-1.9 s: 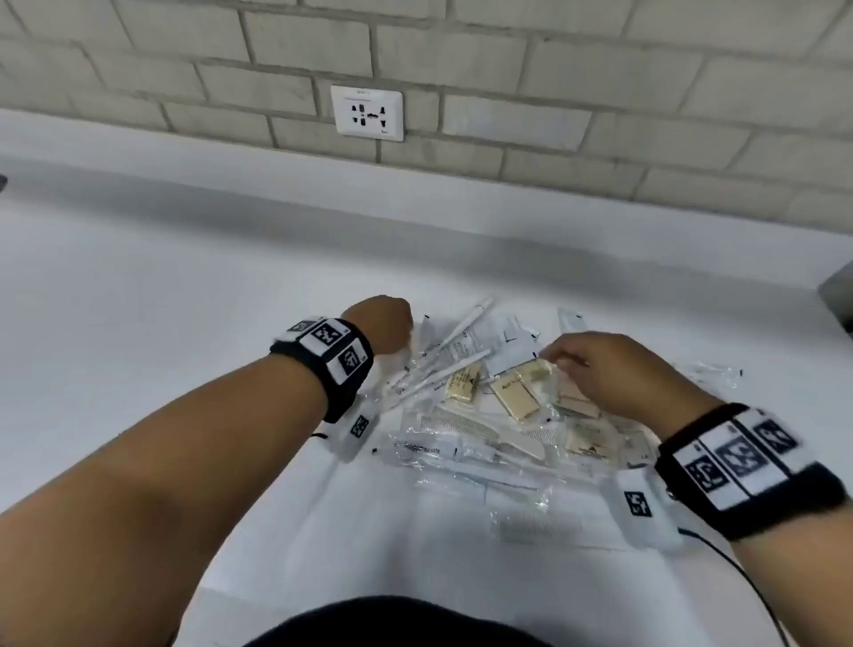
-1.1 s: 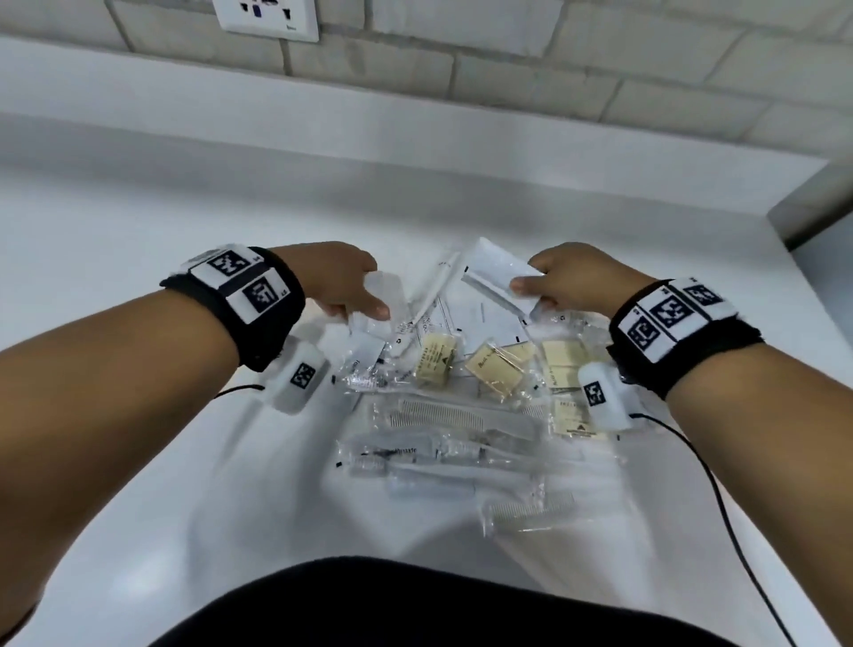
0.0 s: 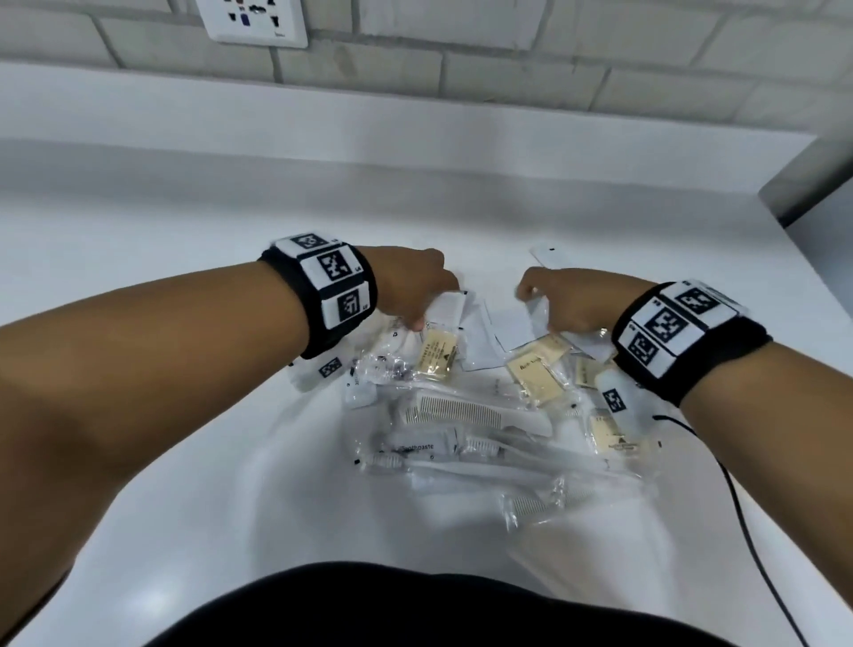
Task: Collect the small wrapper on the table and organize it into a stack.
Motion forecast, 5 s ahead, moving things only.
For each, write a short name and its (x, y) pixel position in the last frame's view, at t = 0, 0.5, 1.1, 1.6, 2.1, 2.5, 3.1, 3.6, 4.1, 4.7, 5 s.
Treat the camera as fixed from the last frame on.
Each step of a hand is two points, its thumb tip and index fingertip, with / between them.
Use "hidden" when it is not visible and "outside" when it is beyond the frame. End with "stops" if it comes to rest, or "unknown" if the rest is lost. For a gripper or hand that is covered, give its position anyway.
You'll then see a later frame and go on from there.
stack of white shampoo sachets: (444, 311) (435, 294) (366, 257) (338, 296) (443, 404) (471, 377) (541, 327) (657, 359) (617, 295) (652, 288) (672, 284)
left hand: (419, 325)/(448, 291) (430, 320)/(413, 294) (360, 276)/(366, 265) (363, 313)/(364, 285) (451, 435)/(429, 411) (476, 391)/(445, 382) (537, 353)/(509, 322) (647, 380)/(629, 366) (621, 319)/(602, 309) (651, 435)/(637, 403) (653, 420)/(634, 401)
right hand: (552, 320)/(522, 294) (484, 314)/(508, 279) (480, 301)/(482, 263) (510, 277)/(513, 308) (577, 376)/(527, 339) (573, 382)/(519, 354) (725, 379)/(707, 337) (680, 422)/(640, 409) (754, 358)/(742, 362) (690, 329)/(702, 339) (640, 357)/(660, 336)

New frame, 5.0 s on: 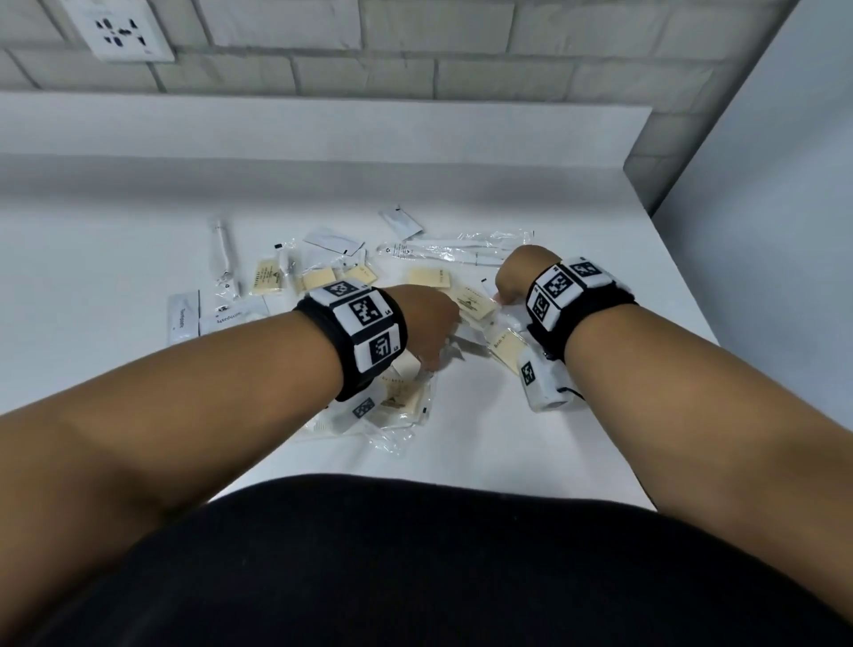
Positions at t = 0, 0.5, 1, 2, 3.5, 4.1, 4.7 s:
stack of white shampoo sachets: (406, 220) (414, 206) (381, 258) (292, 218) (268, 232) (268, 230) (263, 259)
left hand: (442, 353)/(438, 341) (427, 181)/(415, 180) (357, 184)/(411, 215) (316, 231)/(341, 226) (281, 199)/(307, 222) (296, 231)/(299, 234) (286, 251)/(293, 260)
right hand: (498, 319)/(520, 300) (489, 203)/(496, 198) (349, 232)/(382, 209) (313, 176)/(318, 139) (345, 189)/(331, 163) (367, 234)/(358, 224) (351, 284)/(332, 264)

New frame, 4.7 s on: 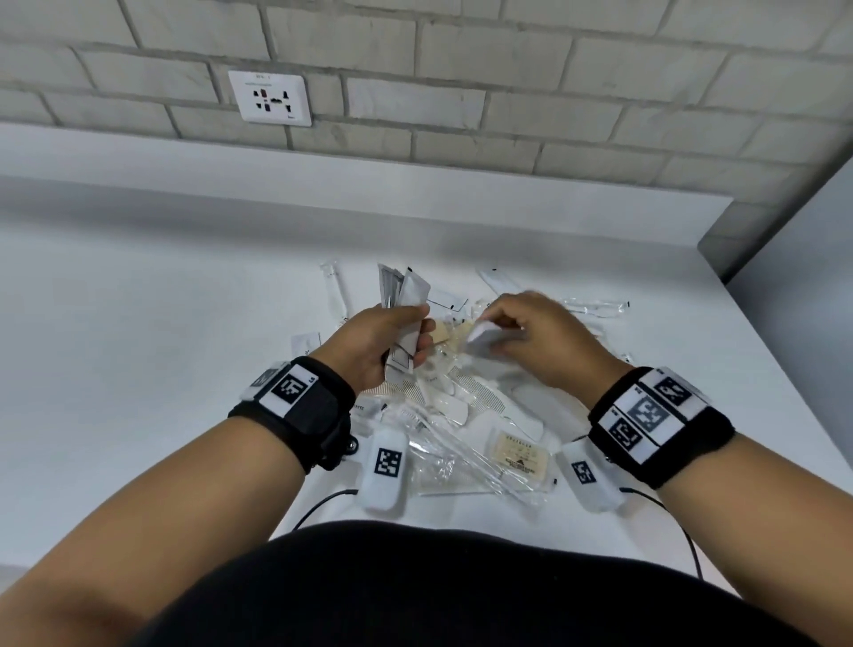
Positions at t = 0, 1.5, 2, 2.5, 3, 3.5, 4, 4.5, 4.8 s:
stack of white shampoo sachets: (405, 313) (441, 284) (477, 290) (471, 309) (419, 317) (470, 291) (462, 306) (484, 295) (455, 306)
left hand: (429, 309)/(430, 316) (460, 287)/(473, 292) (476, 301)/(484, 287) (459, 336)/(458, 320) (434, 324)/(448, 292) (461, 324)/(463, 298) (451, 312)/(464, 305) (466, 332)/(459, 318) (443, 276)/(457, 286)
right hand: (491, 345)/(476, 325) (498, 294)/(469, 299) (491, 290)/(482, 274) (495, 287)/(501, 274) (494, 318)/(499, 296) (498, 286)/(494, 275) (479, 340)/(479, 291) (486, 295)/(475, 274) (467, 338)/(463, 301)

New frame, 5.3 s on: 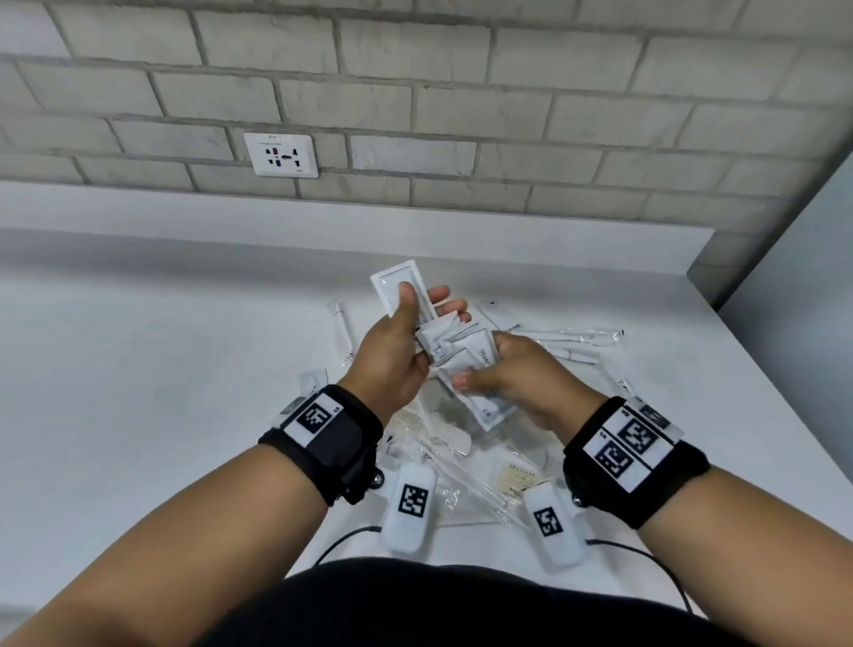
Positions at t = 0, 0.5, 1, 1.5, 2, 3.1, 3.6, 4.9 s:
stack of white shampoo sachets: (456, 350) (461, 321) (499, 312) (457, 354) (468, 328) (446, 336) (418, 347) (315, 318)
left hand: (408, 285)/(446, 294) (453, 320)/(457, 314) (452, 331)/(447, 327) (460, 331)/(460, 342) (448, 300)/(471, 300) (450, 281)/(483, 309) (420, 284)/(465, 316) (319, 273)/(312, 289)
right hand: (454, 386)/(451, 360) (515, 342)/(510, 316) (496, 312)/(490, 287) (475, 381)/(466, 361) (459, 319)/(452, 311) (433, 398)/(438, 252) (393, 405)/(409, 242) (323, 335)/(321, 313)

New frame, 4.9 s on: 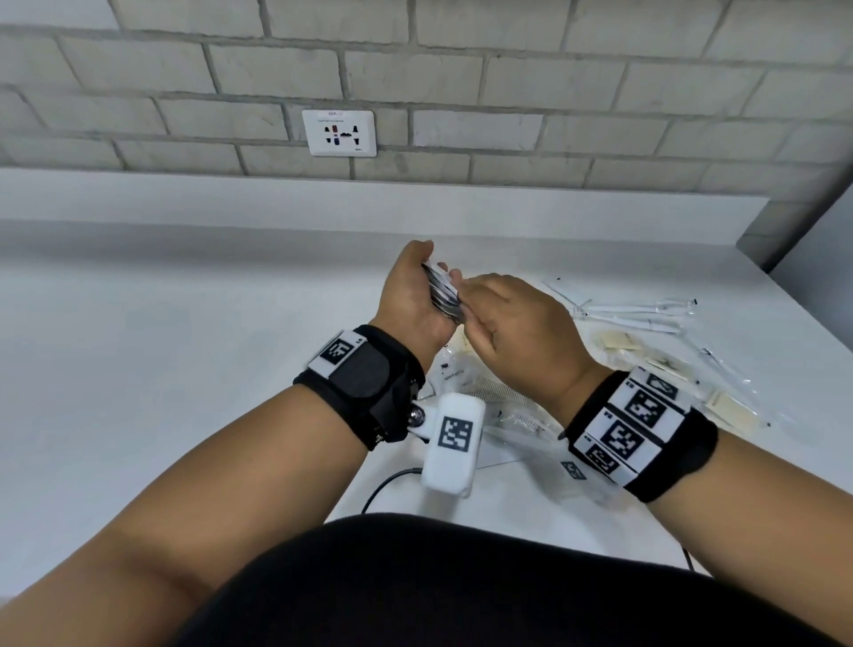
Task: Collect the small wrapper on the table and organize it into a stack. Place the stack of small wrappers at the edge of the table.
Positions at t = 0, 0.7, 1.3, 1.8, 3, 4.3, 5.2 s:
stack of white shampoo sachets: (444, 292) (432, 277) (413, 258) (419, 248) (414, 227) stops
left hand: (439, 246)/(437, 262) (437, 244)/(426, 232) (398, 272)/(401, 243) (405, 260)/(402, 241) (406, 236)/(403, 226) (399, 231)/(392, 212) (425, 331)/(444, 336)
right hand: (463, 307)/(452, 286) (434, 326)/(431, 297) (435, 274)/(436, 269) (431, 266)/(430, 235) (420, 236)/(436, 230) (433, 238)/(441, 218) (539, 329)/(538, 305)

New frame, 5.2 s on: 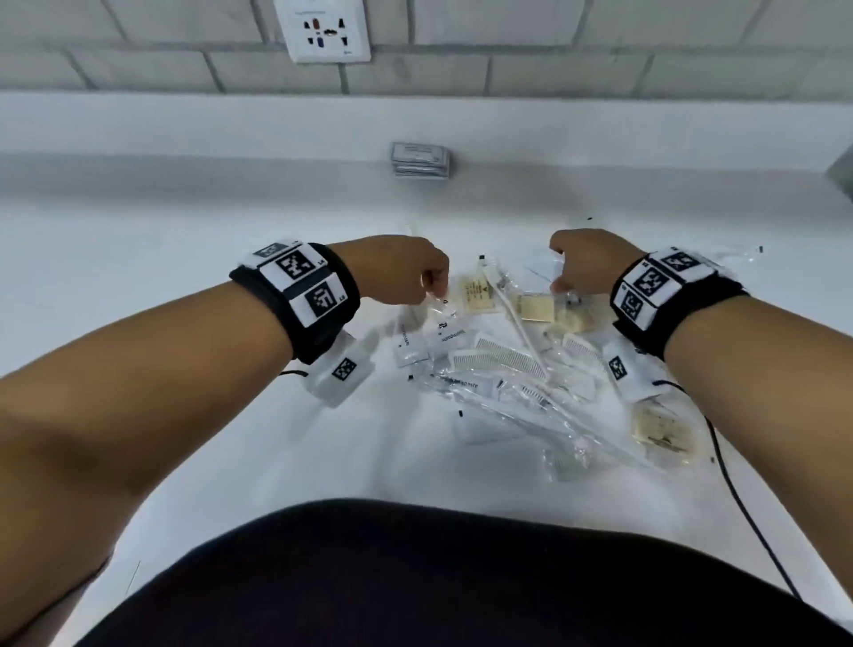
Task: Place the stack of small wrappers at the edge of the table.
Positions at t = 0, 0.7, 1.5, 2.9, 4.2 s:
bunch of white toothpaste sachets: (412, 317) (399, 327) hidden (476, 348) (490, 282)
left hand: (418, 287)/(440, 292) (378, 344)/(372, 330) (451, 350)/(426, 317) (477, 384)/(450, 335) (506, 302)/(498, 295)
right hand: (556, 282)/(559, 253) (546, 339)/(556, 325) (505, 453)/(481, 400) (618, 295)/(624, 295) (593, 232)/(611, 232)

